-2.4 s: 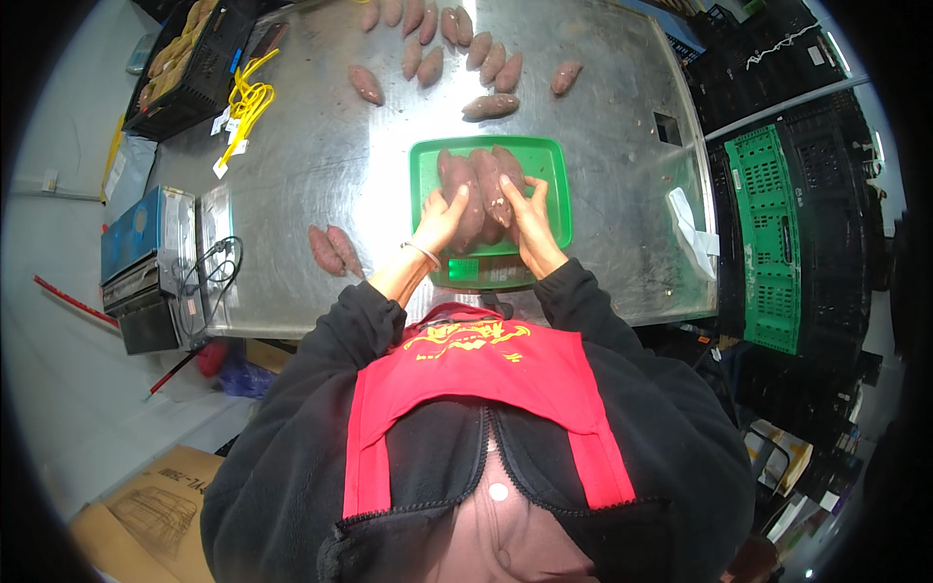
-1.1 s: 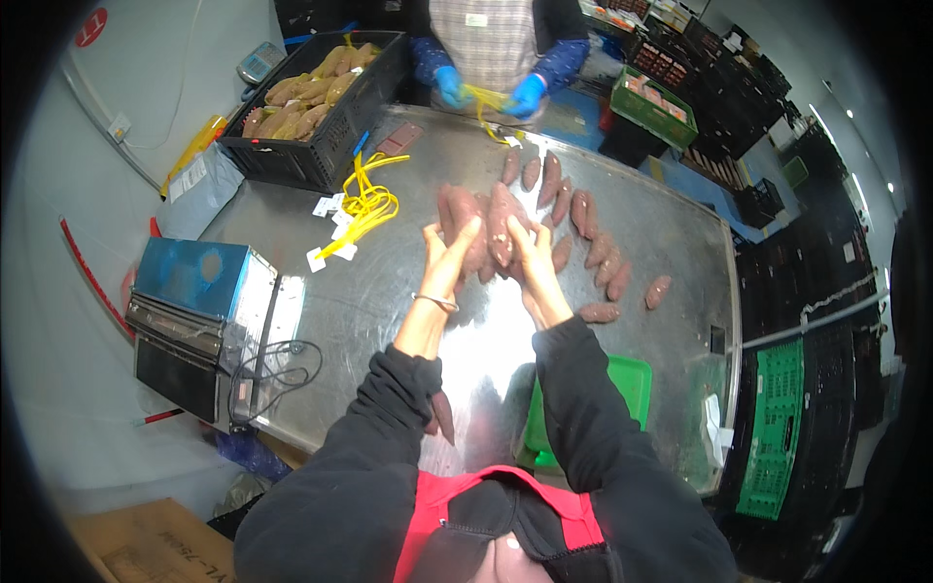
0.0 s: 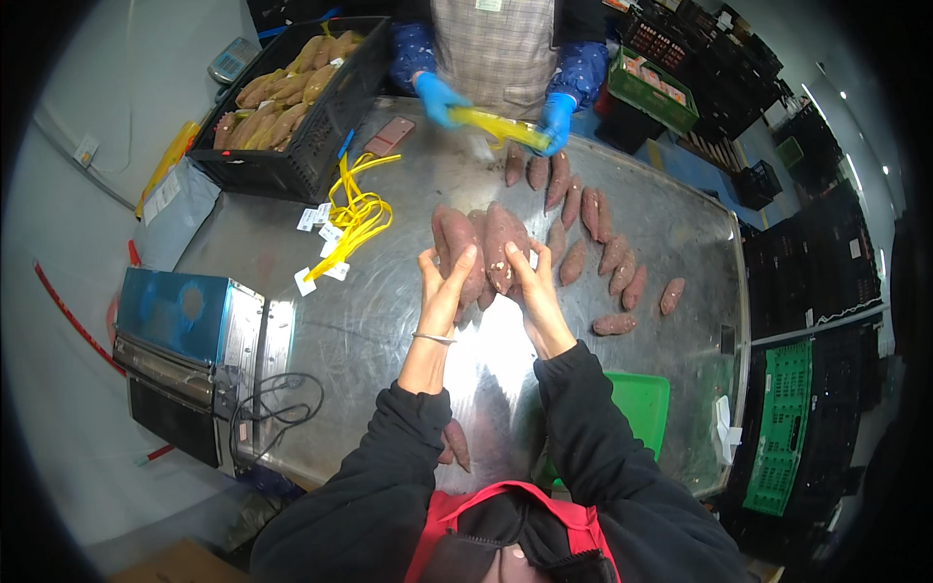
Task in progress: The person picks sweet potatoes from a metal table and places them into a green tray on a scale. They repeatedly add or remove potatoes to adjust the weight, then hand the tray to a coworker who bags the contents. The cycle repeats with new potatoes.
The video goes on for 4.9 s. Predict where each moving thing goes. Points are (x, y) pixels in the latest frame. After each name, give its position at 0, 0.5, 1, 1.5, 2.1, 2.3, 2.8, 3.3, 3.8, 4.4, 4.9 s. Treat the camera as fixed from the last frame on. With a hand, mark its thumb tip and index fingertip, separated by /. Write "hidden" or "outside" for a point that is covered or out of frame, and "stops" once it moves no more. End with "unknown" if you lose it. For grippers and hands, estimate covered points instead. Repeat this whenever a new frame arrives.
bunch of sweet potatoes: (478, 254) (488, 246) (486, 217) (475, 205) (480, 219) (522, 157) stops
pair of slender sweet potatoes: (453, 443) (453, 443) (453, 443) (453, 443) (453, 443) (453, 443) (453, 443) (487, 410) (588, 423) (581, 427) (581, 427)
pair of brownish sweet potatoes: (566, 255) (566, 255) (566, 255) (566, 255) (566, 255) (566, 255) (566, 255) (566, 255) (566, 255) (551, 240) (605, 312)
plump sweet potato: (614, 324) (614, 324) (614, 324) (614, 324) (614, 324) (614, 324) (614, 324) (614, 324) (614, 324) (613, 322) (668, 354)
left hand: (471, 250)/(443, 246) (473, 248)/(444, 239) (472, 222)/(442, 207) (469, 182)/(428, 197) (465, 186)/(461, 208) (467, 181)/(458, 208) (415, 394)/(407, 389) (484, 420)/(469, 389) (577, 421)/(561, 391) (566, 269)/(549, 239) (618, 319)/(601, 298)
right hand: (512, 247)/(523, 242) (520, 245)/(529, 235) (514, 222)/(526, 213) (503, 191)/(497, 198) (505, 205)/(489, 220) (507, 193)/(490, 216) (471, 405)/(477, 388) (495, 432)/(501, 401) (590, 429)/(605, 404) (619, 329)/(616, 316) (653, 365)/(664, 352)

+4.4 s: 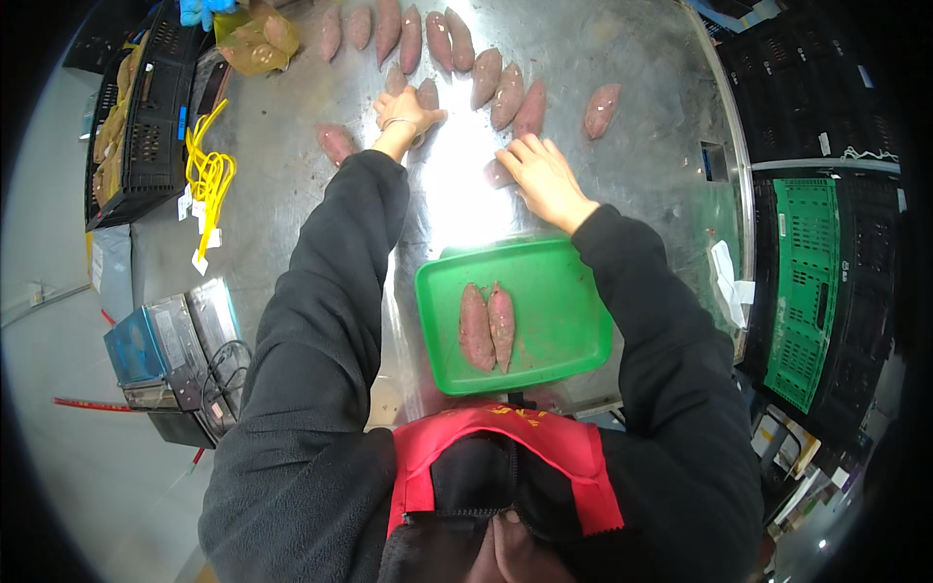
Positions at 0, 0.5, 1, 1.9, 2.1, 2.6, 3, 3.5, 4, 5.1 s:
pair of brownish sweet potatoes: (413, 92) (452, 172) (543, 285) (512, 302) (510, 293) (506, 284) (513, 311) stops
plump sweet potato: (503, 171) (583, 205) (580, 278) (556, 287) (552, 287) (552, 289) (557, 301) stops
long reddish sweet potato: (439, 39) (439, 39) (439, 39) (439, 39) (439, 39) (439, 39) (439, 39) (439, 39) (439, 39) (546, 147)
left hand: (445, 116)/(415, 90) (474, 176)/(454, 149) (573, 303)/(528, 270) (527, 298)/(487, 249) (523, 282)/(482, 240) (515, 281)/(472, 240) (436, 299)/(415, 260) (330, 346)/(305, 318) (371, 334)/(350, 311) (369, 329)/(358, 308)
right hand: (521, 175)/(510, 160) (568, 226)/(589, 199) (569, 289)/(594, 267) (545, 279)/(570, 250) (540, 277)/(563, 246) (558, 275)/(572, 252) (598, 281)/(608, 263) (624, 285)/(623, 283) (579, 161)/(575, 161) (577, 206)/(570, 233)

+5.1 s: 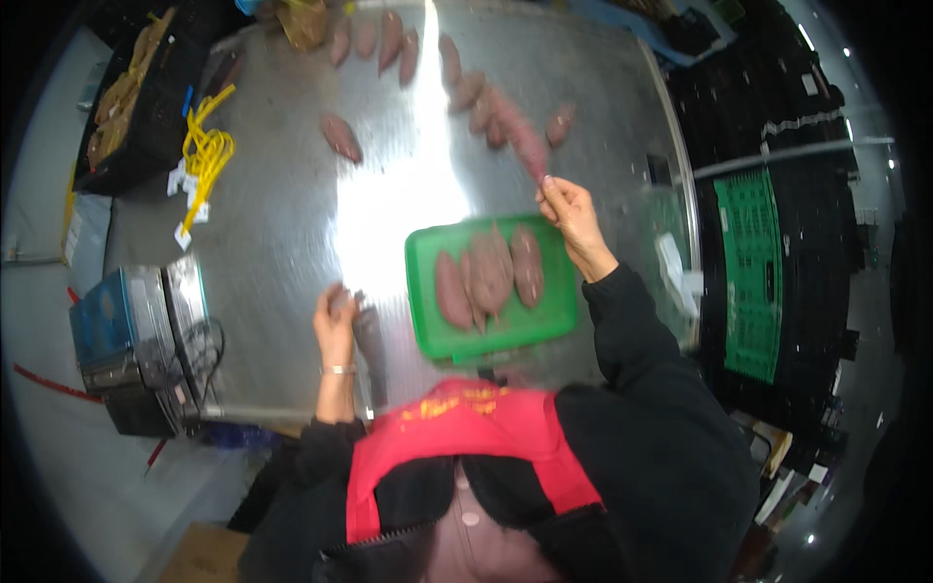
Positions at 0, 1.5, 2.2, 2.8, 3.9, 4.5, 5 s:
long reddish sweet potato: (519, 134) (509, 255) hidden hidden hidden hidden hidden
bunch of sweet potatoes: hidden hidden (484, 260) (494, 268) (291, 198) (270, 175) (272, 161)
left hand: (349, 301)/(339, 284) (352, 343)/(340, 323) (472, 249)/(416, 250) (496, 257)/(438, 245) (286, 190)/(289, 196) (263, 168)/(269, 176) (263, 156)/(247, 161)
right hand: (542, 182)/(537, 206) (580, 296)/(557, 306) (502, 236)/(520, 223) (524, 240)/(515, 232) (314, 162)/(329, 146) (275, 147)/(297, 146) (279, 141)/(313, 132)

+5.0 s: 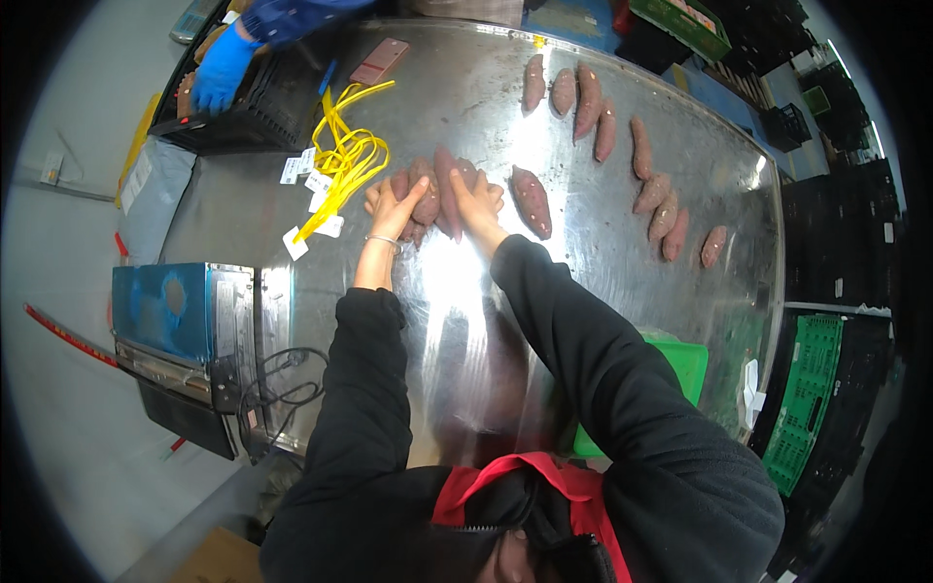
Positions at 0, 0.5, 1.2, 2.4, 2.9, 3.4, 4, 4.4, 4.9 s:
slender sweet potato: (532, 85) (532, 85) (528, 68) (600, 375) (597, 391) (597, 396) (599, 402) (601, 406) (603, 412)
short brownish sweet potato: (563, 92) (563, 92) (560, 82) (635, 401) (626, 420) stops
long scarred sweet potato: (588, 101) (588, 101) (584, 88) (650, 390) (644, 395) (640, 390) (646, 399) (650, 405) (656, 413)
tapered purple sweet potato: (604, 131) (604, 131) (605, 107) (668, 386) (667, 405) (643, 431) (643, 421) (643, 413) (642, 404)
left hand: (426, 185)/(392, 177) (413, 165)/(377, 155) (561, 102)/(535, 80) (629, 407)/(601, 382) (595, 396)/(585, 357) (583, 402)/(583, 366) (642, 405)/(649, 381) (641, 402)/(649, 381) (615, 398)/(619, 371)
right hand: (449, 175)/(479, 172) (437, 196)/(469, 175) (564, 115)/(596, 105) (630, 408)/(659, 375) (662, 400)/(679, 365) (655, 391)/(668, 367) (613, 430)/(616, 433) (610, 420)/(597, 430) (650, 489)/(665, 478)

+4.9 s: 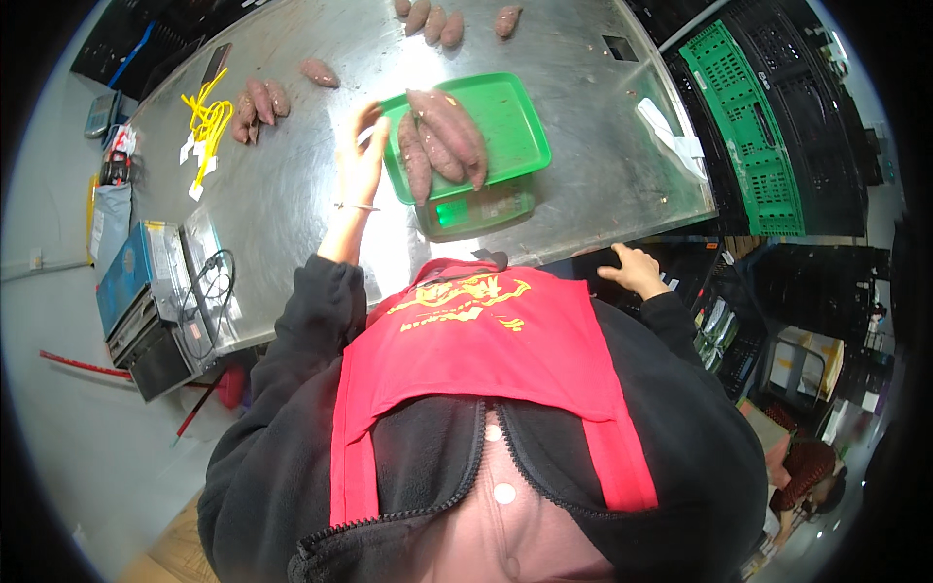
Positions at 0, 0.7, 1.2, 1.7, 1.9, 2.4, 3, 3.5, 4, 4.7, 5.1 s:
knobbly slim sweet potato: (401, 6) (401, 6) (401, 6) (401, 6) (401, 6) (399, 0) (385, 4) (360, 105) (437, 153) (485, 133) (586, 124)
left hand: (386, 126)/(379, 107) (384, 192)/(382, 194) (435, 202)/(418, 207) (348, 113)/(347, 122) (347, 81)/(344, 86) (407, 22)/(397, 24) (380, 23)/(391, 26) (361, 139)/(381, 133) (431, 196)/(434, 179) (459, 195)/(459, 170) (380, 183)/(382, 175)
right hand: (598, 268)/(615, 254) (516, 153)/(528, 145) (460, 160)/(485, 149) (462, 162)/(492, 157) (458, 170)/(491, 158) (460, 175)/(490, 164) (461, 177)/(485, 161) (457, 169)/(483, 157) (445, 137)/(438, 128) (488, 145)/(492, 111) (578, 121)/(586, 118)

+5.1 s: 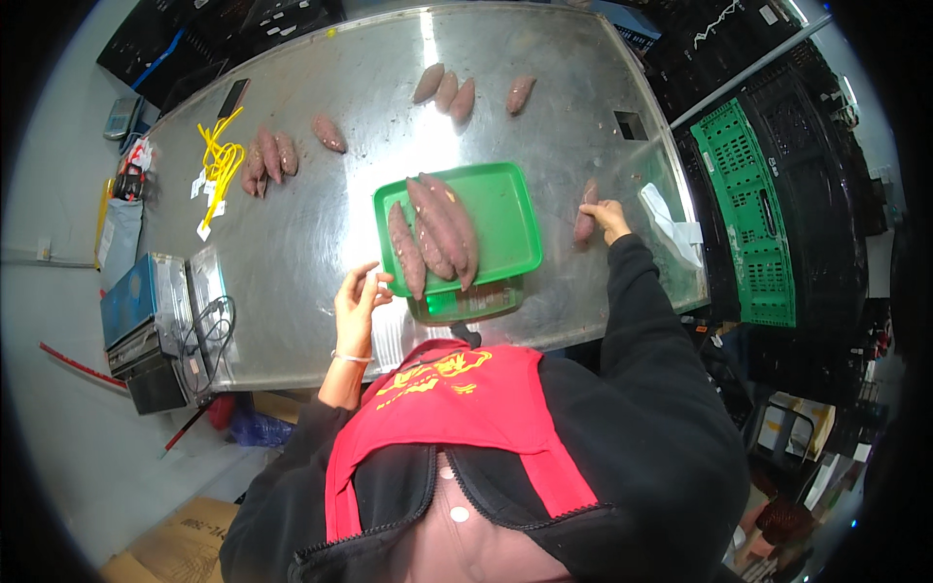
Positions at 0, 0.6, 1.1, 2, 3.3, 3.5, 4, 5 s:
tapered purple sweet potato: (437, 224) (437, 224) (437, 224) (437, 224) (431, 215) (427, 177) (411, 143) (412, 151)
knobbly slim sweet potato: (586, 211) (564, 109) (559, 101) stops
reddish sweet potato: (462, 101) (462, 101) (464, 101) (388, 192) (408, 235) (400, 176) (395, 153) (396, 154)
plump sweet potato: (329, 134) (329, 134) (329, 134) (329, 134) (329, 134) (329, 134) (329, 134) (351, 137)
left hand: (374, 275)/(377, 262) (340, 284)/(344, 282) (339, 282)/(344, 279) (382, 187)/(396, 182) (411, 231)/(403, 229) (399, 178)/(386, 177) (402, 152)/(390, 161) (361, 142)/(343, 141)
right hand: (579, 205)/(588, 201) (566, 104)/(582, 99) (456, 116)/(485, 102) (421, 206)/(411, 184) (438, 243)/(449, 208) (430, 188)/(436, 171) (414, 163)/(429, 152) (493, 111)/(510, 113)

